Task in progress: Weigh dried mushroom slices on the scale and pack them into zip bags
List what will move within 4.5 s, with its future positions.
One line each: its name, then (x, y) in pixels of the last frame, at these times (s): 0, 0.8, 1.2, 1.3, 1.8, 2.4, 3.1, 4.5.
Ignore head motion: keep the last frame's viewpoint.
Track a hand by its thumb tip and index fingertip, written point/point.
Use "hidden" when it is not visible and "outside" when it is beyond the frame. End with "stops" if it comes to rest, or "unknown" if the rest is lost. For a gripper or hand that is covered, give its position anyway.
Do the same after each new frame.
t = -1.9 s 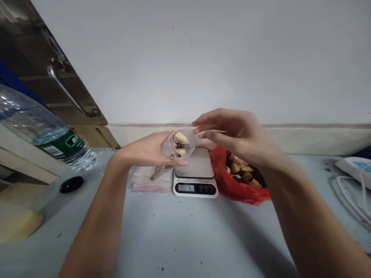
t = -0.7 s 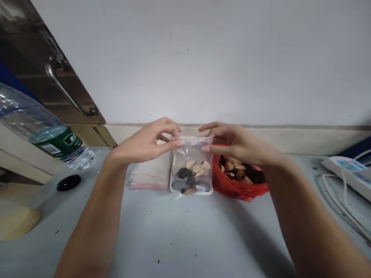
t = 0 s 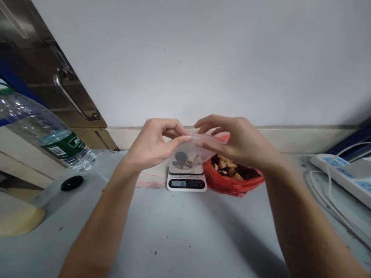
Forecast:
clear zip bag with dark and pale slices: (189, 153) (192, 155) (194, 158) (194, 158) (191, 152) (177, 137) (287, 133) (274, 174)
left hand: (195, 135)/(187, 141) (193, 139)/(192, 141) (196, 140)/(195, 146) (196, 139)/(195, 145) (185, 132)/(183, 140) (164, 117)/(163, 123) (244, 168)/(241, 169) (167, 164)/(168, 154)
right hand: (195, 141)/(197, 138) (196, 141)/(198, 145) (189, 144)/(199, 151) (190, 142)/(202, 148) (195, 141)/(205, 144) (223, 137)/(226, 139) (308, 147)/(282, 137) (195, 157)/(184, 148)

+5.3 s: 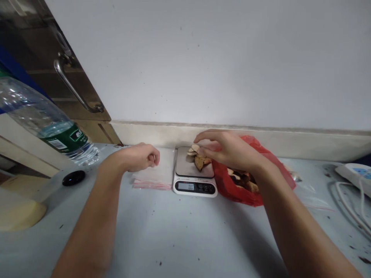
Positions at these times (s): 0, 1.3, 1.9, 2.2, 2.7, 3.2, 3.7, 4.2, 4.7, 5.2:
clear zip bag for tan slices: hidden (174, 156) (182, 157) (179, 155) (180, 149) (184, 141) (206, 159) (203, 152) (197, 158) (201, 162)
bunch of pale and tan mushroom slices: (199, 158) (200, 158) (197, 159) (199, 156) (194, 146) (180, 151) (210, 172) (207, 162) (198, 171) (204, 172)
left hand: (150, 166)/(153, 169) (177, 174)/(181, 144) (191, 177)/(190, 147) (190, 175)/(190, 140) (196, 163)/(196, 133) (202, 149)/(201, 134) (204, 139)/(195, 126) (195, 134)/(187, 132) (196, 136)/(192, 141) (206, 141)/(206, 151)
right hand: (200, 148)/(192, 147) (202, 169)/(187, 152) (202, 174)/(185, 149) (206, 169)/(194, 145) (193, 150)/(188, 150) (196, 150)/(198, 146) (207, 143)/(215, 146) (215, 143)/(218, 144) (212, 142)/(208, 135) (207, 144)/(209, 150)

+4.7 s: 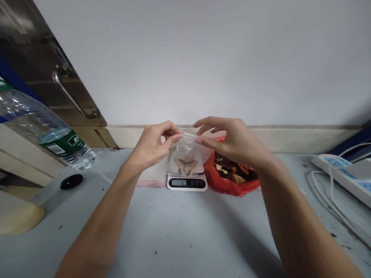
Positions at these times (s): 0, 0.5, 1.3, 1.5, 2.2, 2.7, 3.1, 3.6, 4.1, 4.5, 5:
clear zip bag for tan slices: (187, 155) (190, 159) (185, 158) (186, 159) (193, 155) (206, 159) (284, 135) (280, 174) stops
bunch of pale and tan mushroom slices: (185, 165) (190, 166) (181, 168) (184, 168) (189, 164) (199, 166) (286, 134) hidden hidden hidden hidden
left hand: (183, 135)/(180, 140) (190, 138)/(192, 147) (184, 138)/(181, 146) (186, 138)/(182, 147) (179, 135)/(176, 143) (220, 129)/(214, 133) (247, 176)/(245, 179) (226, 165)/(224, 169) (211, 159)/(211, 166) (212, 161)/(211, 167) (185, 156)/(186, 150)
right hand: (196, 139)/(193, 134) (191, 141)/(194, 146) (196, 145)/(197, 149) (189, 143)/(191, 149) (212, 142)/(215, 146) (210, 151)/(205, 157) (300, 147)/(279, 132) (258, 151)/(251, 153) (235, 176)/(224, 164) (242, 168)/(229, 167) (222, 149)/(212, 145)

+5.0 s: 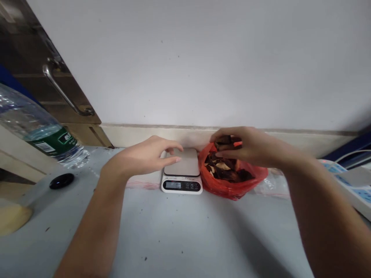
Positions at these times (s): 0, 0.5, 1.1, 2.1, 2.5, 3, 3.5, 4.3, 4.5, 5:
empty clear zip bag: hidden (142, 171) (142, 171) (175, 147) (170, 154) (162, 151) (161, 154) stops
bunch of dark and brown mushroom slices: (226, 141) (178, 161) (176, 158) stops
few round brown mushroom slices: hidden hidden hidden hidden hidden (214, 144) (184, 150) (188, 161) stops
left hand: (180, 159)/(181, 153) (150, 171)/(150, 161) (142, 157)/(150, 154) (175, 165)/(178, 127) (169, 169)/(177, 141) (162, 165)/(167, 137) (160, 167)/(165, 144) (158, 169)/(160, 139) stops
right hand: (217, 153)/(208, 148) (185, 166)/(171, 165) (185, 145)/(175, 144) (187, 142)/(195, 146) (234, 167)/(228, 167) (215, 146)/(212, 147) (190, 159)/(188, 162) (181, 148)/(182, 142) (177, 150)/(179, 142) (177, 156)/(181, 145)

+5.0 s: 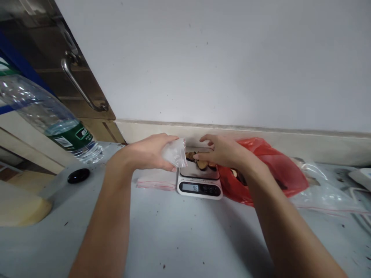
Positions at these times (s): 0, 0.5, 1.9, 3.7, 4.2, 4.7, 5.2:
empty clear zip bag: (175, 154) (179, 156) (177, 155) (180, 159) (180, 159) (181, 159) (177, 158)
left hand: (176, 170)/(177, 139) (182, 173)/(184, 143) (180, 173)/(183, 147) (181, 176)/(184, 146) (182, 176)/(185, 153) (183, 177)/(185, 149) (179, 175)/(182, 149)

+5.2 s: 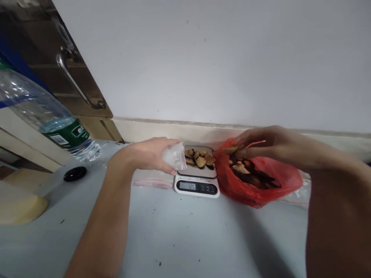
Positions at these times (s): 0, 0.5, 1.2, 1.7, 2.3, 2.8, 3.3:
long brown mushroom slices: (232, 149) (191, 162) (197, 167) stops
left hand: (176, 173)/(180, 147) (171, 171)/(172, 141) (172, 173)/(175, 142) (172, 173)/(175, 147) (170, 172)/(171, 139) (169, 171)/(171, 140) (169, 172)/(173, 144)
right hand: (235, 152)/(230, 152) (199, 163)/(191, 166) (207, 153)/(205, 153) (206, 143)/(202, 146) (223, 141)/(220, 144) (210, 149)/(199, 152) (211, 160)/(203, 156)

